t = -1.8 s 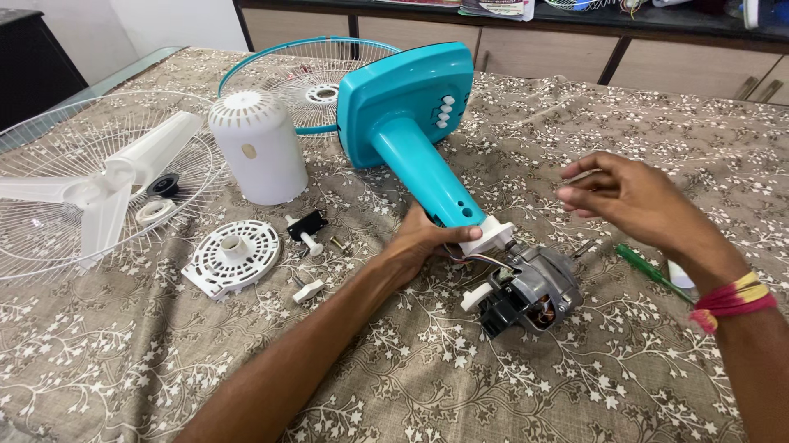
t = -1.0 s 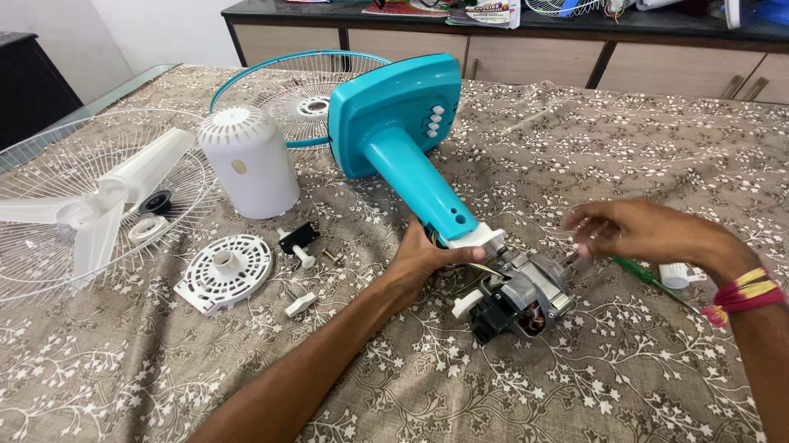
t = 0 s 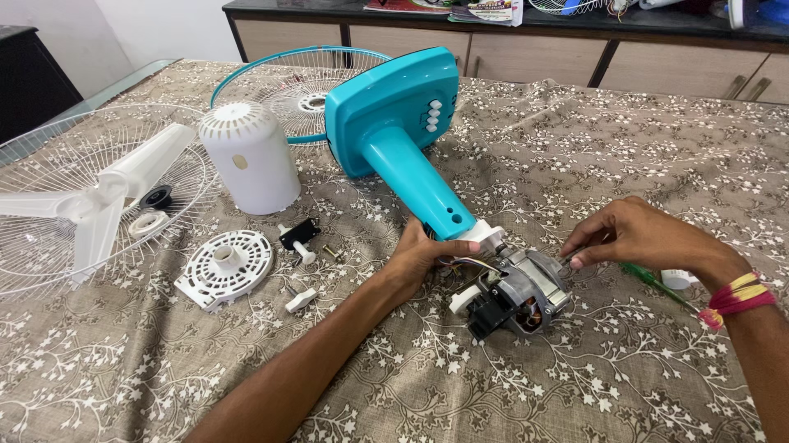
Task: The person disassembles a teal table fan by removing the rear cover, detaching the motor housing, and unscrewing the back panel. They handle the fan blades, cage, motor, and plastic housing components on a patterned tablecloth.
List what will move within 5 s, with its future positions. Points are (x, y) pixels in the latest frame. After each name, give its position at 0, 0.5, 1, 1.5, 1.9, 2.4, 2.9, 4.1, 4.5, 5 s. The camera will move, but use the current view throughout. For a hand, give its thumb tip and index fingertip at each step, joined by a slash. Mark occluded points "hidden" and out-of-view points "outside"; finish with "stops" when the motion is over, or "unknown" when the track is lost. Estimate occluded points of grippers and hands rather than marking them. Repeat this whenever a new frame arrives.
teal fan base with neck: (394, 138) (395, 138) (395, 138) (394, 136) (395, 137) (397, 137) (380, 126) (377, 124) (370, 121) (436, 129)
metal fan motor with white bracket: (523, 293) (525, 291) (525, 288) (525, 286) (525, 289) (525, 289) (518, 292) (511, 283) (500, 281) (486, 289)
left hand: (472, 253)/(441, 218) (473, 250)/(437, 214) (472, 250)/(435, 209) (472, 250)/(437, 211) (473, 251)/(436, 210) (454, 220)/(436, 209) (419, 191)/(417, 193) (398, 187)/(414, 194) (395, 176)/(425, 181) (432, 197)/(453, 220)
right hand: (569, 265)/(564, 253) (566, 259)/(561, 247) (567, 252)/(566, 237) (583, 238)/(577, 223) (577, 232)/(573, 222) (530, 233)/(516, 217) (519, 250)/(504, 223) (534, 337)/(498, 235) (498, 323)/(484, 247) (481, 331)/(464, 256)

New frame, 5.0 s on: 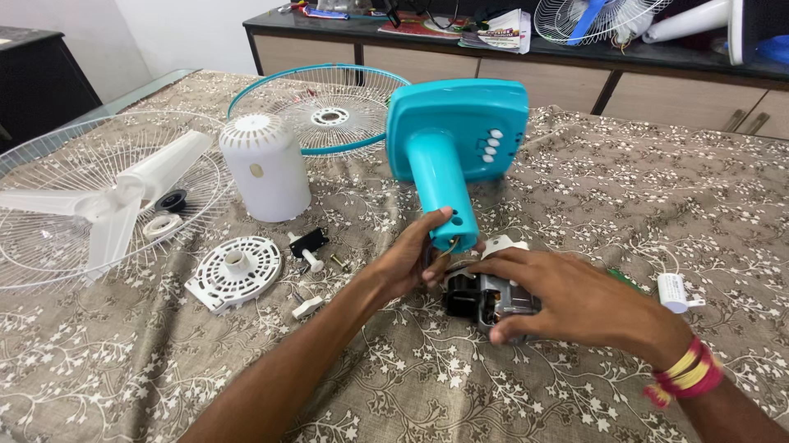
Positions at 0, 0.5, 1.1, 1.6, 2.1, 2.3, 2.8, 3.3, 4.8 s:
teal fan base with neck: (451, 145) (557, 169) (561, 182) (572, 180) (574, 176) (573, 175) (594, 175) (587, 177) (593, 181)
metal fan motor with white bracket: (503, 299) (520, 301) (520, 301) (520, 301) (520, 301) (514, 305) (415, 238) (389, 222) (393, 214)
left hand: (445, 210)/(463, 234) (455, 227)/(468, 253) (467, 259)/(452, 206) (462, 253)/(450, 210) (540, 331)/(566, 254) (530, 346)/(558, 287) (412, 247)/(439, 239) (358, 204)/(414, 195) (304, 305)/(311, 297)
right hand: (490, 342)/(474, 268) (555, 219)/(561, 220) (608, 231)/(642, 203) (615, 215)/(663, 198) (613, 214)/(662, 206) (613, 215)/(659, 209) (618, 219)/(667, 221) (604, 225)/(654, 227) (650, 202)/(664, 196)

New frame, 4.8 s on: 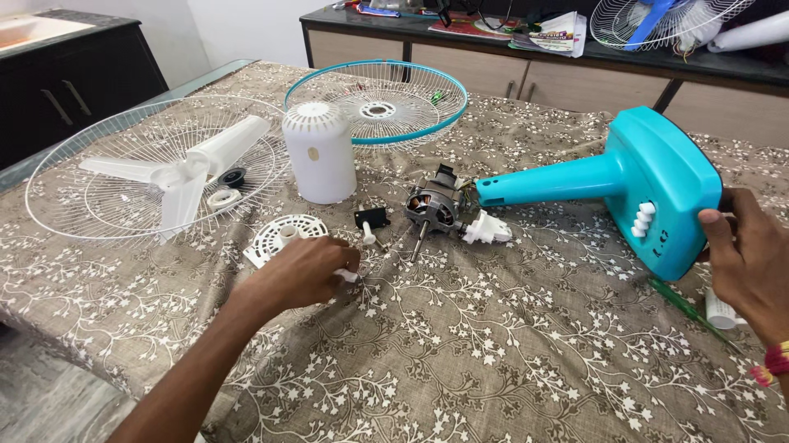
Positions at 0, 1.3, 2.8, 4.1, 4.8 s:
teal fan base with neck: (637, 185) (636, 185) (719, 243) (625, 202) (597, 216)
green screwdriver: (682, 305) (682, 305) (682, 305) hidden (732, 305)
small white plastic wing knob: (348, 276) (342, 217) (324, 230) (360, 186) (360, 186)
black gear cover with white pin: (370, 221) (355, 198) (340, 225) (363, 191) (363, 191)
left hand: (344, 281)/(350, 275) (345, 194)/(353, 184) (328, 208)/(323, 214) (623, 295)/(591, 234) (592, 250)/(567, 181)
right hand: (697, 208)/(712, 205) (686, 238)/(691, 239) (726, 283)/(755, 273) (627, 266)/(669, 251) (667, 309)/(666, 296)

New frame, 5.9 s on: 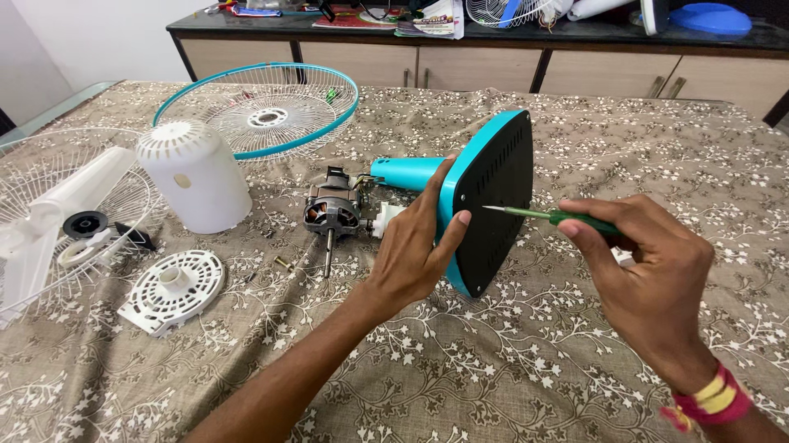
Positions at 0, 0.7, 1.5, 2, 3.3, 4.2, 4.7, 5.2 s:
green screwdriver: (561, 218) (535, 207) (527, 211) (529, 212) (531, 209) (521, 213) stops
left hand: (464, 213)/(442, 153) (461, 212)/(444, 152) (462, 209)/(458, 148) (462, 216)/(461, 157) (465, 218)/(462, 160) (471, 215)/(464, 159) (466, 210)/(471, 199) (460, 209)/(468, 195)
right hand: (568, 223)/(569, 207) (535, 218)/(541, 198) (525, 218)/(519, 201) (537, 224)/(506, 211) (524, 211)/(539, 190) (526, 210)/(529, 203) (516, 222)/(510, 211) (528, 220)/(534, 206)

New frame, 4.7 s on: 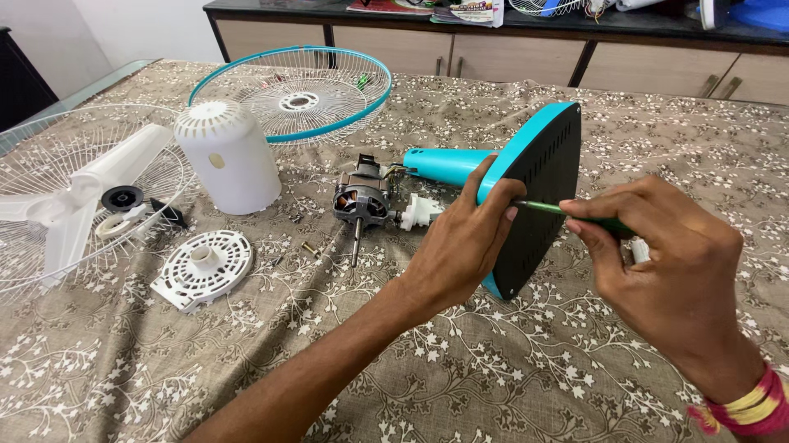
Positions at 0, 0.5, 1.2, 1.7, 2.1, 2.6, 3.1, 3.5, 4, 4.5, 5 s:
left hand: (514, 207)/(518, 195) (508, 205)/(517, 191) (496, 210)/(496, 199) (506, 199)/(500, 196) (503, 208)/(510, 188) (506, 202)/(506, 189) (504, 202)/(501, 193) (505, 199)/(500, 192) (501, 209)/(506, 190) (502, 202)/(502, 194) (507, 208)/(505, 190)
right hand: (570, 223)/(565, 210) (582, 221)/(589, 207) (582, 214)/(583, 201) (581, 222)/(583, 201) (594, 215)/(593, 198) (584, 215)/(584, 198) (577, 218)/(578, 203) (571, 223)/(576, 194) (575, 224)/(571, 210) (579, 218)/(584, 204) (572, 226)/(579, 211)

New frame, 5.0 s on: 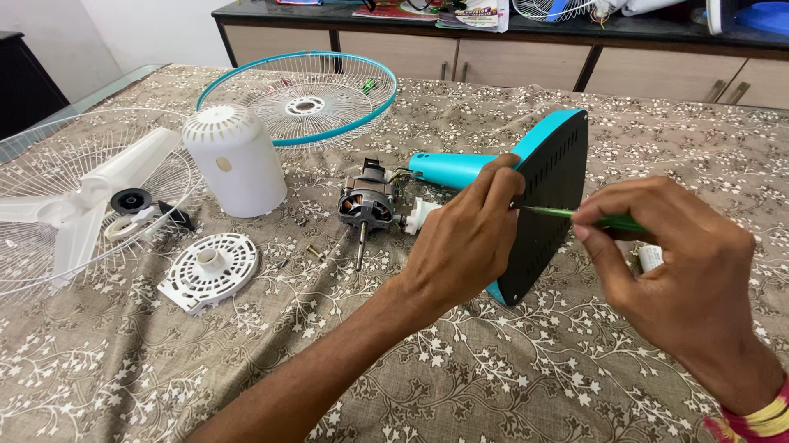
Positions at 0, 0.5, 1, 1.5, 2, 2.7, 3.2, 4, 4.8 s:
teal fan base with neck: (534, 198) (534, 198) (534, 196) (530, 184) (531, 185) (523, 194) (521, 195) (519, 196) (554, 185)
green screwdriver: (584, 217) (590, 214) (616, 203) (572, 210) (583, 219) (523, 323) (562, 306) (569, 324) (567, 326)
left hand: (512, 212)/(509, 194) (509, 205)/(506, 197) (503, 231)/(511, 181) (498, 240)/(509, 176) (499, 241)/(509, 171) (511, 263)/(475, 185) (511, 290)/(480, 215) (515, 288)/(482, 207) (523, 273)/(496, 254)
right hand: (576, 230)/(584, 215) (591, 227)/(595, 202) (585, 219)/(585, 215) (520, 213)/(525, 193) (533, 216)/(532, 203) (499, 335)/(498, 313) (555, 310)/(547, 293) (556, 329)/(546, 305) (554, 327)/(537, 304)

